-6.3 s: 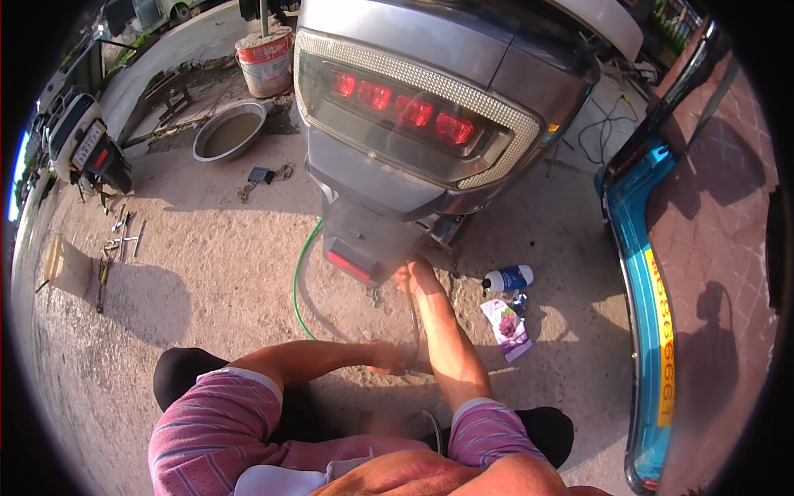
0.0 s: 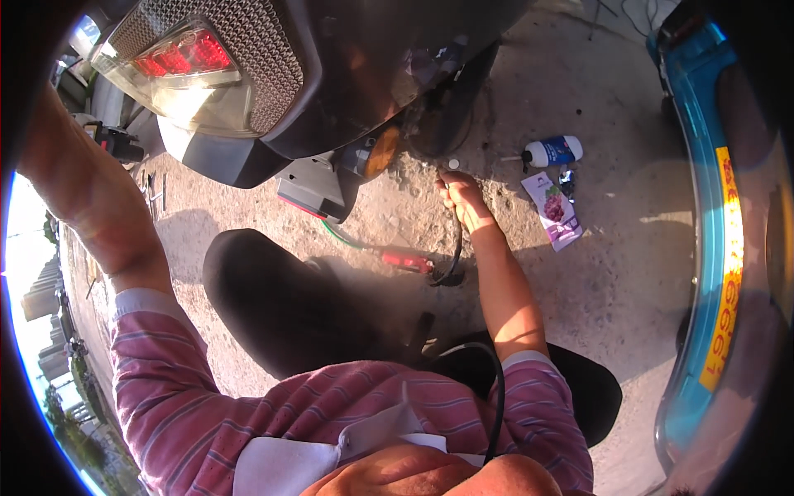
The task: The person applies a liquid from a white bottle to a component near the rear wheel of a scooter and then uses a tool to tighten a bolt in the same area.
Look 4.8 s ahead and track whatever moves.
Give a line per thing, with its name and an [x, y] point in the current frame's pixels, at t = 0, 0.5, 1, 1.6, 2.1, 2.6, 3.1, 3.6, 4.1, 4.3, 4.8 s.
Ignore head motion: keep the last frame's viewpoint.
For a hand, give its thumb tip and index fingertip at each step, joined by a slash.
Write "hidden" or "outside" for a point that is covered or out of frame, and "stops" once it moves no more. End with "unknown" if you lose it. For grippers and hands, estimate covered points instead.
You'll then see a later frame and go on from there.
right hand: [442, 165]/[441, 175] [404, 157]/[402, 156] [401, 158]/[398, 153] [398, 156]/[395, 152] [394, 163]/[392, 156] [401, 152]/[392, 151] [402, 151]/[393, 144] [389, 162]/[394, 142] [392, 157]/[391, 143] [393, 159]/[394, 148] [395, 157]/[395, 151]

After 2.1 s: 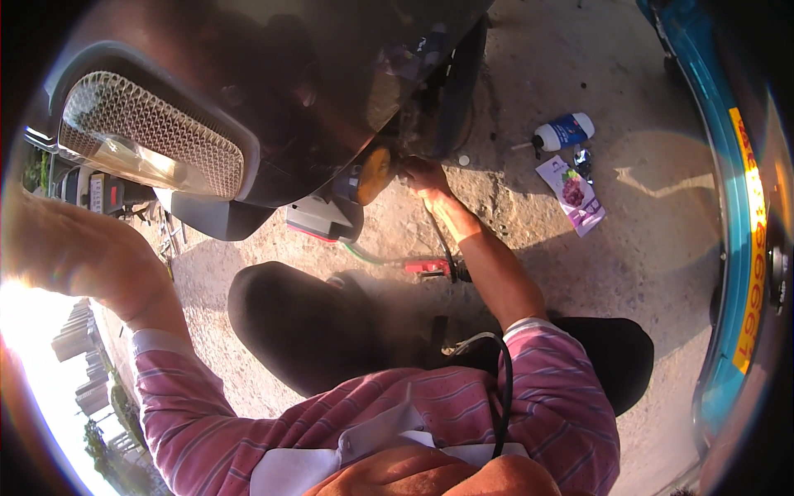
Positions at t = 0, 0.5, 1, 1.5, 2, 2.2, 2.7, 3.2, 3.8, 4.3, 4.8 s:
left hand: [152, 275]/[127, 219] [193, 313]/[196, 261] [397, 269]/[399, 255] [426, 279]/[438, 261] [424, 272]/[444, 256] [428, 273]/[444, 260] [434, 270]/[440, 268] [440, 272]/[448, 267] [433, 280]/[434, 265] stops

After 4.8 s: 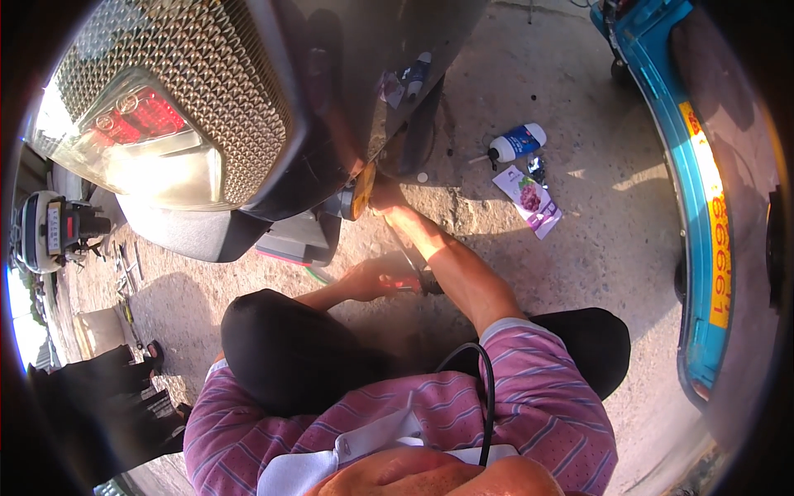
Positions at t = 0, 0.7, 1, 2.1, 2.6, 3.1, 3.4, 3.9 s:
right hand: [358, 183]/[355, 173] [358, 184]/[355, 172] [358, 183]/[356, 173] [364, 183]/[362, 184] [366, 192]/[364, 194] [368, 197]/[370, 201] [390, 182]/[390, 190] [471, 150]/[473, 159]

